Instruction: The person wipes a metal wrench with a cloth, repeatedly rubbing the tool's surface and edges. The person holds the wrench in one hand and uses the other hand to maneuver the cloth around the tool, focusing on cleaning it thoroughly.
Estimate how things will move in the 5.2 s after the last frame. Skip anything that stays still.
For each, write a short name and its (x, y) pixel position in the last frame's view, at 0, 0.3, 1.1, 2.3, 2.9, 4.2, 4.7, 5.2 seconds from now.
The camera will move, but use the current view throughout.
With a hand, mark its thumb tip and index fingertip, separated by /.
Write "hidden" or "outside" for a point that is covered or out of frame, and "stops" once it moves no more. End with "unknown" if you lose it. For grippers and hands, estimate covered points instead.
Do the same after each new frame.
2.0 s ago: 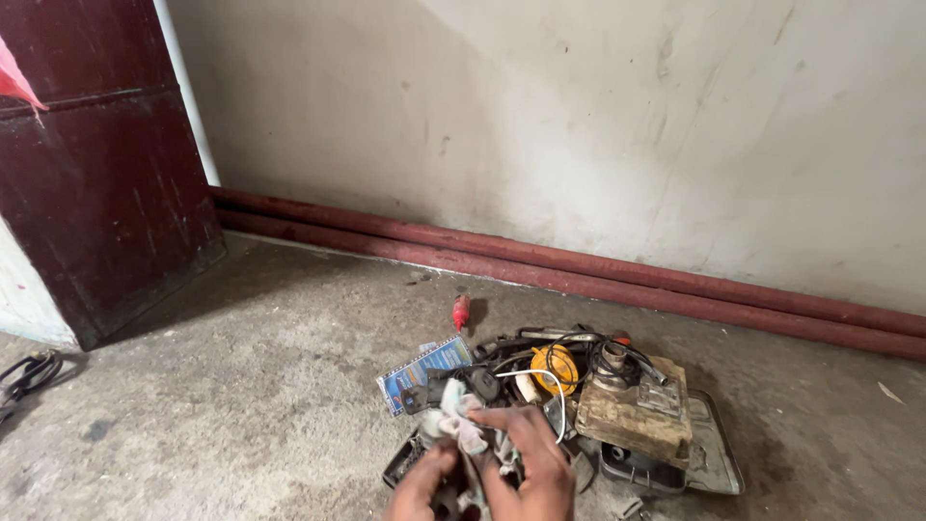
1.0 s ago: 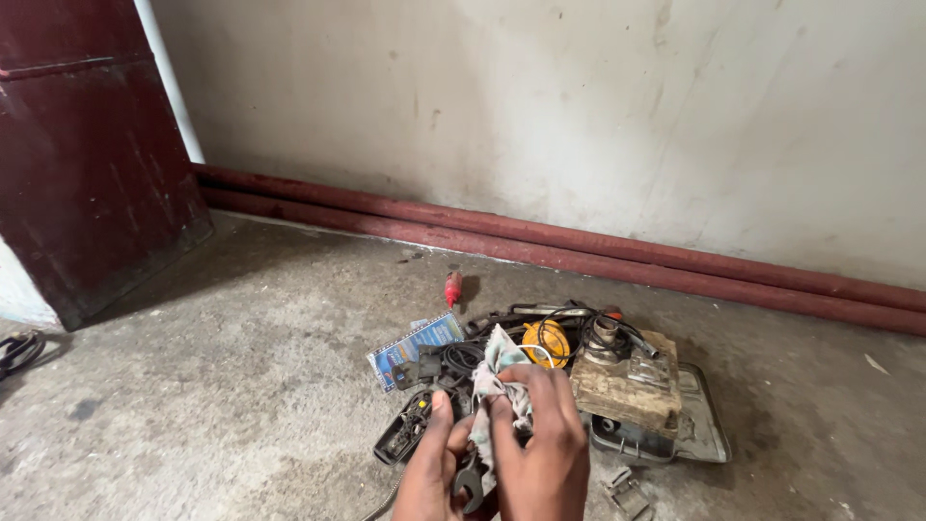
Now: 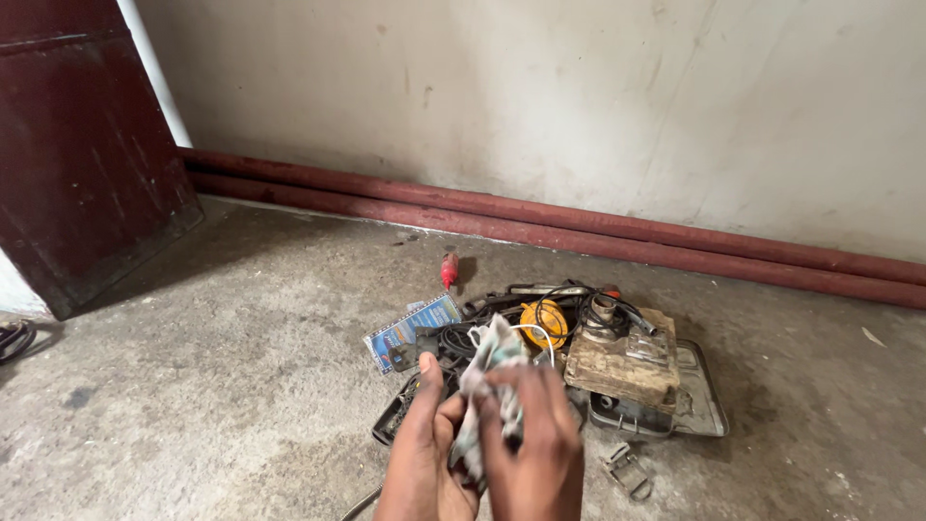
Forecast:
metal open-end wrench: (467, 452) (484, 430) (454, 383) (483, 423) (495, 429) (472, 424) (471, 412) (480, 396)
white and green cloth rag: (493, 384) (508, 364) (472, 322) (513, 355) (520, 384) (480, 359) (496, 342) (514, 323)
left hand: (424, 359)/(502, 384) (433, 364)/(502, 390) (420, 335)/(449, 343) (457, 431)/(476, 417) (483, 424)/(487, 412) (486, 409)/(475, 391) (475, 410)/(473, 384) (480, 408)/(477, 391)
right hand: (490, 399)/(498, 383) (504, 381)/(512, 367) (484, 354)/(476, 326) (521, 359)/(519, 330) (532, 388)/(532, 360) (493, 381)/(478, 359) (500, 371)/(490, 344) (512, 352)/(502, 322)

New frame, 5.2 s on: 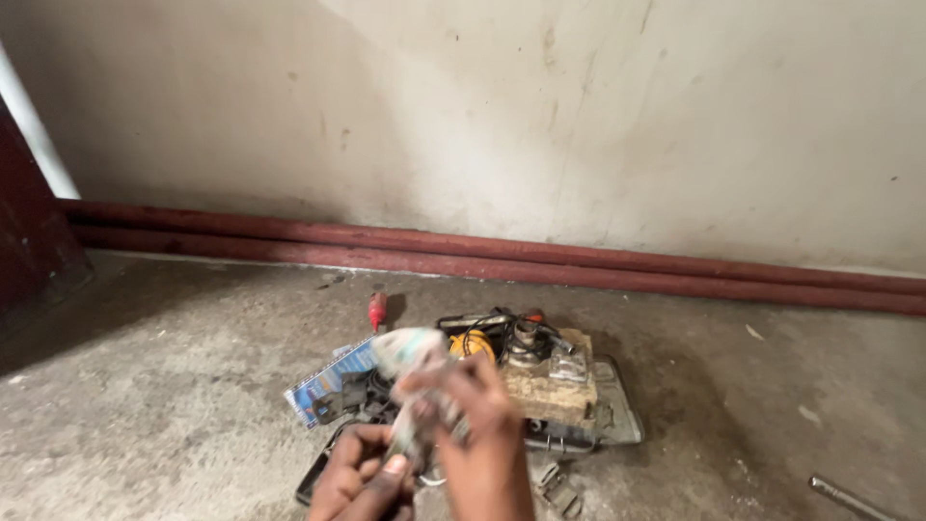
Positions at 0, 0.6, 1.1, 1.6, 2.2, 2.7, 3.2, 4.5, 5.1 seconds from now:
metal open-end wrench: (398, 452) (410, 463) (416, 471) (436, 482) (430, 470) (434, 460) (426, 441) (394, 440) (391, 477)
white and green cloth rag: (417, 379) (435, 383) (448, 399) (460, 451) (449, 443) (468, 447) (441, 473) (519, 400) (396, 433)
left hand: (398, 465)/(396, 446) (408, 485)/(404, 466) (407, 505)/(406, 486) (410, 514)/(423, 490) (408, 504)/(427, 483) (417, 496)/(428, 474) (408, 491)/(416, 476) (394, 467)/(374, 452) (400, 491)/(387, 471)
right hand: (417, 408)/(404, 381) (434, 418)/(422, 394) (459, 413)/(459, 379) (465, 407)/(462, 420) (459, 398)/(458, 414) (518, 394)/(464, 427) (415, 454)/(415, 442) (556, 364)/(521, 374) (419, 403)/(416, 389)

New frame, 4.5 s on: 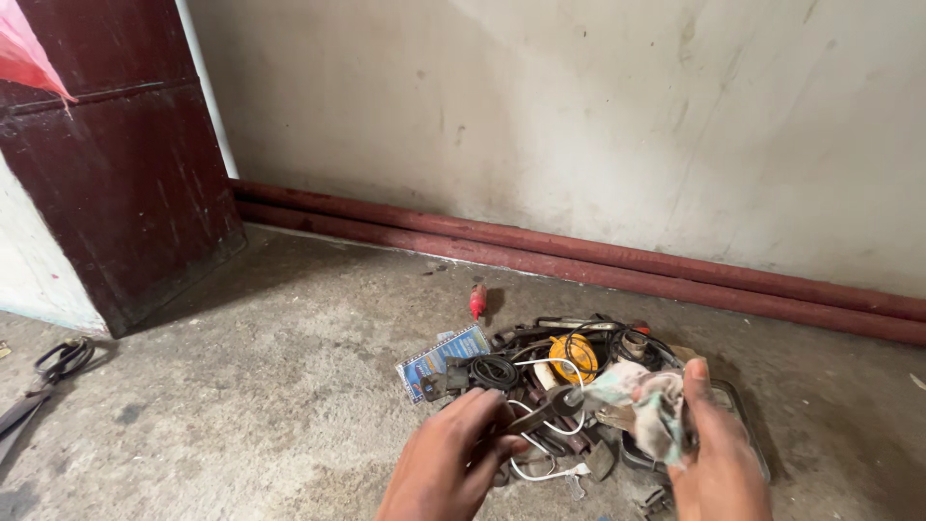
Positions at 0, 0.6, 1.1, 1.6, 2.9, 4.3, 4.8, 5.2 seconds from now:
metal open-end wrench: (521, 423) (513, 458) (515, 482) (483, 454) (541, 474) hidden (503, 469) (520, 468)
white and green cloth rag: (645, 405) (522, 416) (539, 449) (551, 461) (582, 448) (548, 442) (541, 447) (566, 454)
left hand: (520, 448)/(500, 430) (522, 473)/(509, 452) (522, 503)/(513, 463) (505, 466)/(494, 445) (536, 493)/(520, 467) (525, 471)/(528, 453) (506, 469)/(485, 455) (520, 475)/(491, 482)
right hand: (691, 374)/(648, 379) (548, 391)/(543, 378) (556, 402)/(541, 406) (537, 442)/(526, 416) (602, 409)/(575, 410) (575, 430)/(569, 410) (549, 433)/(546, 413) (579, 440)/(578, 427)

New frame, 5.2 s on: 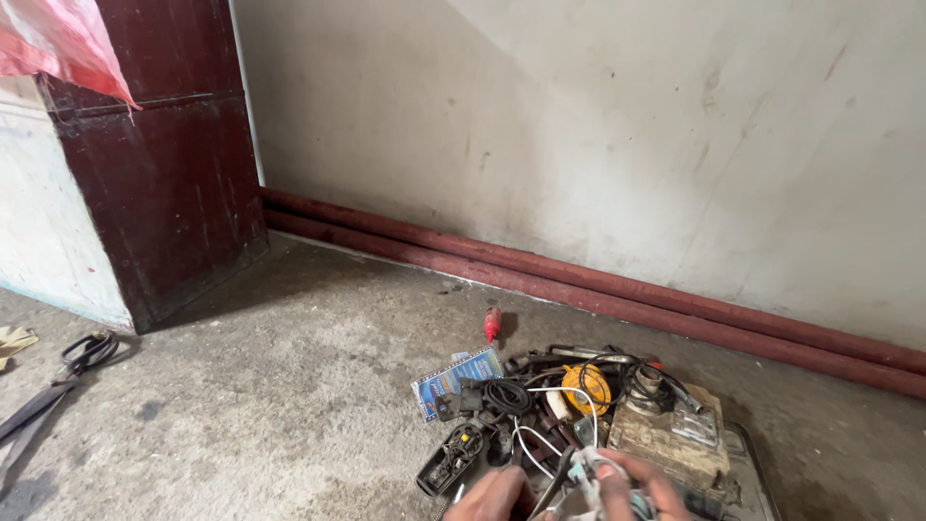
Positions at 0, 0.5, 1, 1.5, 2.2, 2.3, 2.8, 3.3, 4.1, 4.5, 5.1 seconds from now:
metal open-end wrench: (547, 496) (529, 492) (508, 479) (522, 487) (513, 454) (519, 437) (513, 406) (499, 410) (468, 395) (468, 412) (519, 445)
white and green cloth rag: (590, 486) (575, 480) (547, 491) (572, 468) (569, 419) (573, 401) (560, 357) (539, 395) (531, 467) (548, 462) (612, 424)
left hand: (547, 504)/(517, 508) (529, 502)/(507, 496) (507, 494)/(488, 484) (524, 507)/(498, 498) (525, 462)/(502, 457) (525, 454)/(500, 453) (520, 418)/(499, 431) (510, 420)/(493, 429) (485, 417)/(466, 382) (496, 424)/(477, 406) (530, 475)/(532, 460)
right hand: (604, 473)/(603, 459) (569, 468)/(570, 444) (545, 482)/(541, 452) (574, 450)/(574, 425) (564, 410)/(569, 395) (567, 394)/(572, 380) (563, 361)/(567, 350) (540, 388)/(548, 373) (532, 452)/(533, 434) (548, 469)/(550, 428) (601, 429)/(600, 391)

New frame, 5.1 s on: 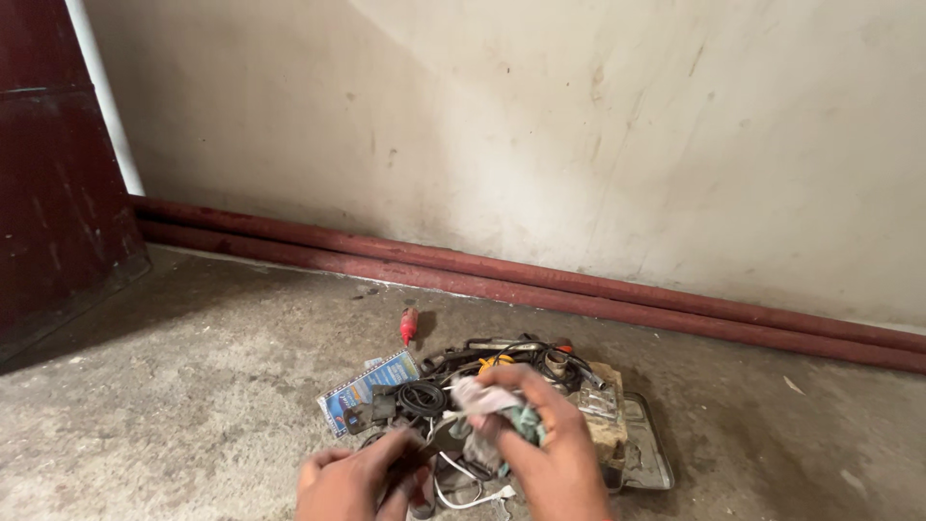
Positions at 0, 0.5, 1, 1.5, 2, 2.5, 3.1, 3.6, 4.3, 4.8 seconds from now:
metal open-end wrench: (412, 449) (436, 484) (406, 481) (409, 484) (416, 499) (424, 500) (459, 486) (475, 492) (430, 434) (431, 454)
white and green cloth rag: (493, 415) (474, 454) (433, 478) (439, 474) (446, 476) (456, 475) (491, 471) (518, 471) (459, 407) (463, 416)
left hand: (424, 479)/(427, 462) (446, 495)/(439, 466) (427, 491)/(417, 471) (419, 494)/(422, 474) (425, 503)/(426, 482) (448, 502)/(447, 476) (467, 503)/(467, 472) (484, 503)/(482, 463) (437, 442)/(448, 409) (437, 466)/(444, 438)
right hand: (482, 422)/(481, 384) (461, 452)/(467, 423) (434, 467)/(429, 445) (438, 471)/(437, 442) (439, 479)/(446, 458) (444, 484)/(449, 467) (481, 473)/(483, 450) (511, 474)/(530, 449) (453, 410)/(453, 383) (459, 426)/(459, 397)

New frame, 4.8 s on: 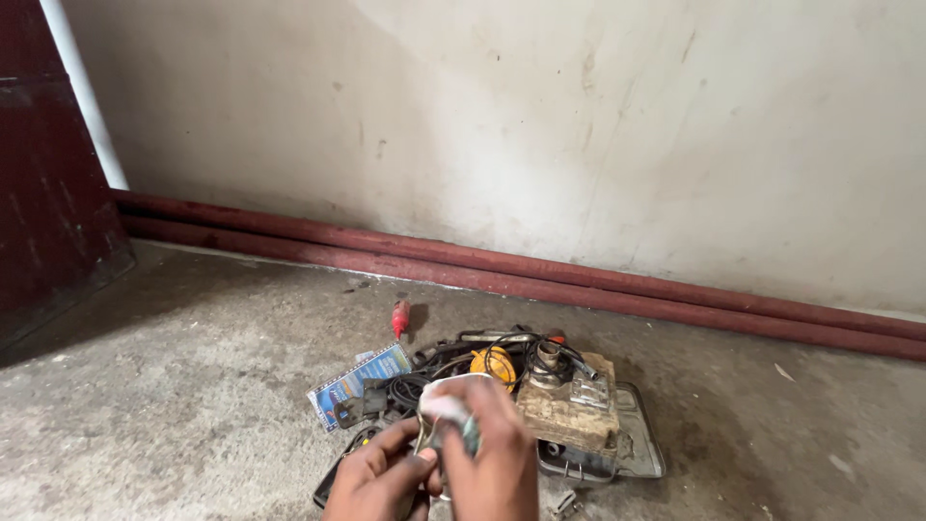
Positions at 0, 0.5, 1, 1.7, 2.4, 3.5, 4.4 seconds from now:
metal open-end wrench: (421, 446) (404, 478) (367, 432) (381, 419) (386, 458) (403, 481) (420, 477)
white and green cloth rag: (450, 407) (445, 437) (401, 381) (421, 352) (474, 407) (439, 448) (480, 426)
left hand: (427, 458)/(435, 430) (412, 436)/(429, 432) (333, 352)/(385, 403) (330, 348)/(397, 403) (359, 404)/(421, 444) (416, 470)/(420, 442) (408, 440)/(427, 457)
right hand: (446, 417)/(447, 388) (440, 442)/(433, 416) (398, 395)/(380, 371) (422, 362)/(415, 343) (473, 393)/(466, 375) (436, 444)/(432, 427) (466, 428)/(460, 412)

